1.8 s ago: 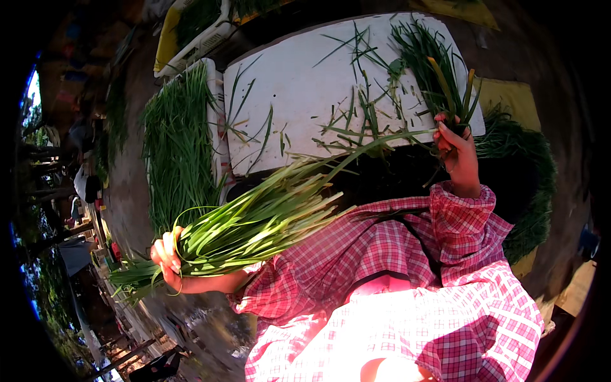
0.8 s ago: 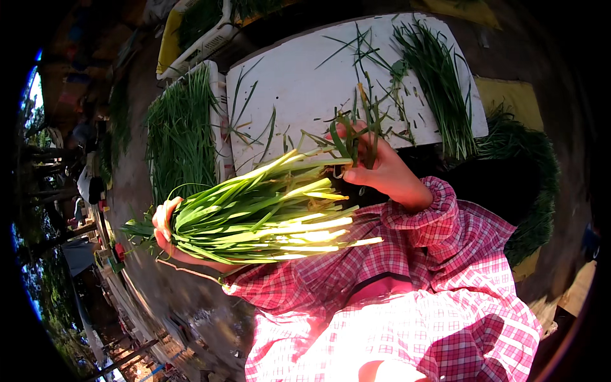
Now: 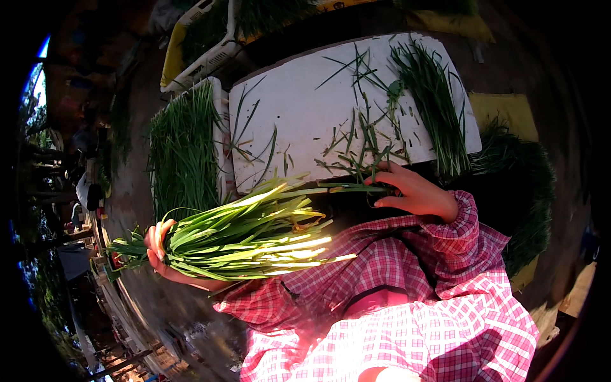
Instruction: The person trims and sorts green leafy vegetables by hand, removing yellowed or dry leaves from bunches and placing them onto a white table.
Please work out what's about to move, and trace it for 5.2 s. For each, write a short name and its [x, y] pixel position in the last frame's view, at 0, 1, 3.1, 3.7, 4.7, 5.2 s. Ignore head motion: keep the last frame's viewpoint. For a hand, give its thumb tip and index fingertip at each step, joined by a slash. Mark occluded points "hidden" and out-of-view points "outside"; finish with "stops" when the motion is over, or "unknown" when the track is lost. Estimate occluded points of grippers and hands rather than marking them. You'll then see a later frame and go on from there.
bunch of green garlic chives: [229, 239] [261, 228] [272, 183] [284, 195] [278, 188] [276, 180]
left hand: [149, 252]/[156, 251] [192, 253]/[190, 248] [229, 184]/[233, 189] [251, 189]/[247, 189] [243, 180]/[244, 183] [249, 173]/[242, 173]
right hand: [384, 204]/[373, 178] [367, 189]/[371, 182] unknown

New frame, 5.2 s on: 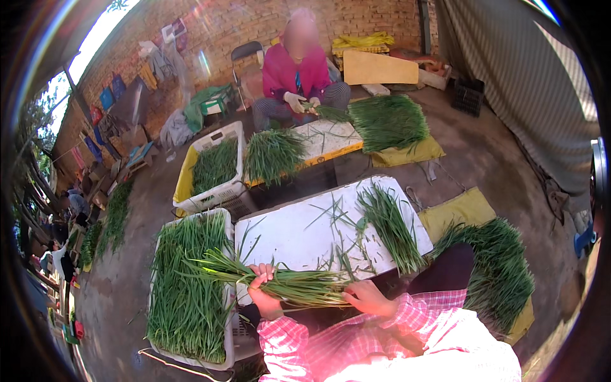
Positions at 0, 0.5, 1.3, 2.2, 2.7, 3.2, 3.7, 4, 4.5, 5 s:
bunch of green garlic chives: [282, 285] [288, 283] [312, 280] [301, 288] [287, 290] [278, 293] [280, 290] [283, 293] stops
left hand: [265, 276]/[259, 277] [313, 285]/[301, 283] [355, 290]/[342, 287] [287, 280]/[279, 281] [260, 283]/[257, 284] [240, 290]/[239, 293] [251, 286]/[249, 288] [260, 285]/[255, 287] [259, 285]/[256, 288] [246, 286]/[246, 293]
right hand: [346, 294]/[349, 291] [345, 288]/[339, 291] [355, 292]/[348, 289] [354, 302]/[347, 301] [368, 290]/[366, 290] [386, 296]/[379, 292] [337, 293]/[326, 289] [339, 296]/[326, 293] [352, 296]/[347, 292] [397, 294]/[391, 289]

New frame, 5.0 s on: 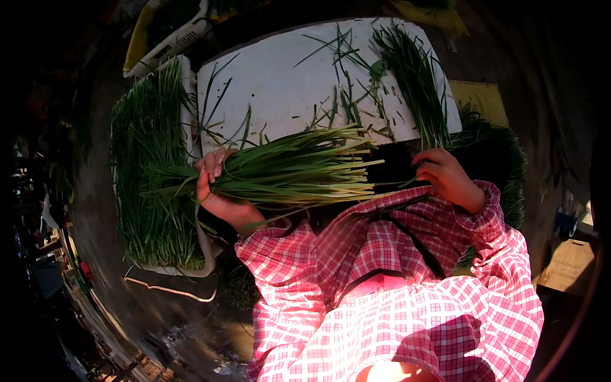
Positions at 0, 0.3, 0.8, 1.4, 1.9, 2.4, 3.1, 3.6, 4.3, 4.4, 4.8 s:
bunch of green garlic chives: [267, 174] [267, 177] [262, 184] [270, 185] [275, 184] [270, 188] [270, 195] [275, 194] [280, 184] [281, 182] [272, 187]
left hand: [204, 169]/[206, 179] [197, 184]/[198, 188] [209, 195]/[205, 195] [196, 188]/[199, 192] [201, 187]/[204, 190] [198, 199]/[198, 197] [224, 208]/[214, 205] [239, 204]/[225, 198] [242, 183]/[231, 178] [244, 179]/[232, 175] [227, 187]/[219, 184]
right hand: [426, 182]/[421, 174] [409, 173]/[405, 153] [345, 185]/[334, 175] [372, 174]/[361, 150] [367, 172]/[372, 161] [402, 160]/[402, 167] [380, 149]/[360, 164] [365, 173]/[355, 156] [369, 164]/[367, 160] [372, 164]/[370, 161] [420, 147]/[418, 142]

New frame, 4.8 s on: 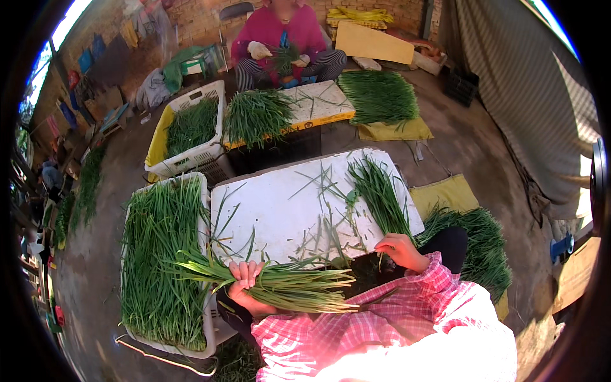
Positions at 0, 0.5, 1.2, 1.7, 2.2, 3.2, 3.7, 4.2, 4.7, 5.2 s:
bunch of green garlic chives: [275, 285] [269, 291] [277, 276] [280, 271] [283, 272] [288, 271] [286, 282] [289, 294] [286, 286] [288, 283]
left hand: [244, 282]/[237, 280] [218, 287]/[218, 288] [258, 271]/[252, 270] [278, 265]/[276, 264] [258, 262]/[261, 260] [274, 263]/[280, 263] [234, 275]/[244, 278] [232, 300]/[236, 294] [227, 284]/[231, 284] [226, 279]/[232, 281]
right hand: [380, 251]/[378, 249] [380, 273]/[374, 267] [332, 269]/[325, 255] [313, 270]/[301, 251] [341, 276]/[331, 262] [331, 268]/[330, 262] [394, 249]/[390, 254] [415, 246]/[412, 249] [372, 285]/[371, 277] [372, 285]/[367, 291]

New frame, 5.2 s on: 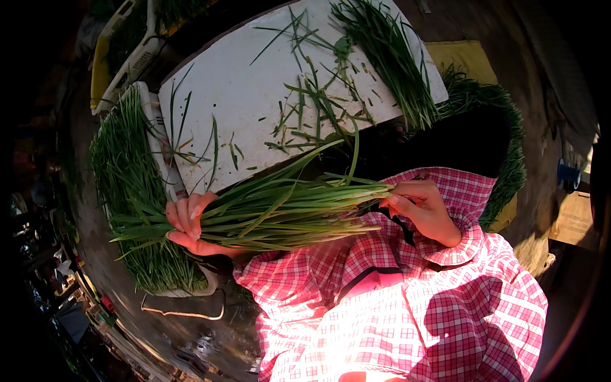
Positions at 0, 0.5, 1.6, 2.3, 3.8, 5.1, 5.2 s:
bunch of green garlic chives: [258, 214] [247, 220] [247, 211] [257, 241] [244, 239] [274, 195] [272, 197]
left hand: [169, 237]/[182, 231] [156, 245]/[166, 241] [175, 228]/[182, 217] [184, 286]/[185, 261] [162, 290]/[158, 268] [219, 169]/[231, 171] [220, 170]/[232, 172]
right hand: [391, 194]/[383, 200] [497, 142]/[485, 135] [354, 220]/[342, 204] [344, 156]/[339, 167] [378, 190]/[369, 175] [354, 148]/[337, 135] [348, 152]/[332, 139]

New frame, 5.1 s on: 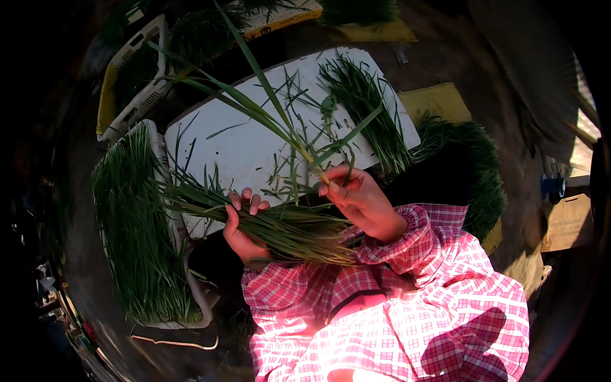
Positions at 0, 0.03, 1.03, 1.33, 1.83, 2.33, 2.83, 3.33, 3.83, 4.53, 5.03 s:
bunch of green garlic chives: [272, 227] [271, 229] [232, 213] [233, 221] [233, 227] [238, 231] [236, 276] [238, 280] [242, 265] [245, 277] [249, 277]
left hand: [228, 203]/[238, 206] [229, 204]/[239, 207] [265, 198]/[247, 192] [228, 204]/[219, 201] [234, 219]/[226, 213] [201, 231]/[210, 230] [216, 301]/[187, 257] [185, 317]/[188, 303] [138, 297]/[155, 297] [137, 320]/[149, 316] [142, 350]/[156, 339]
right hand: [335, 186]/[322, 178] [331, 189]/[319, 181] [294, 208]/[289, 197] [349, 193]/[343, 201] [308, 236]/[297, 213] [352, 241]/[338, 229] [315, 230]/[299, 214] [385, 206]/[368, 199] [384, 190]/[368, 189] [392, 232]/[398, 214] [366, 225]/[358, 214]

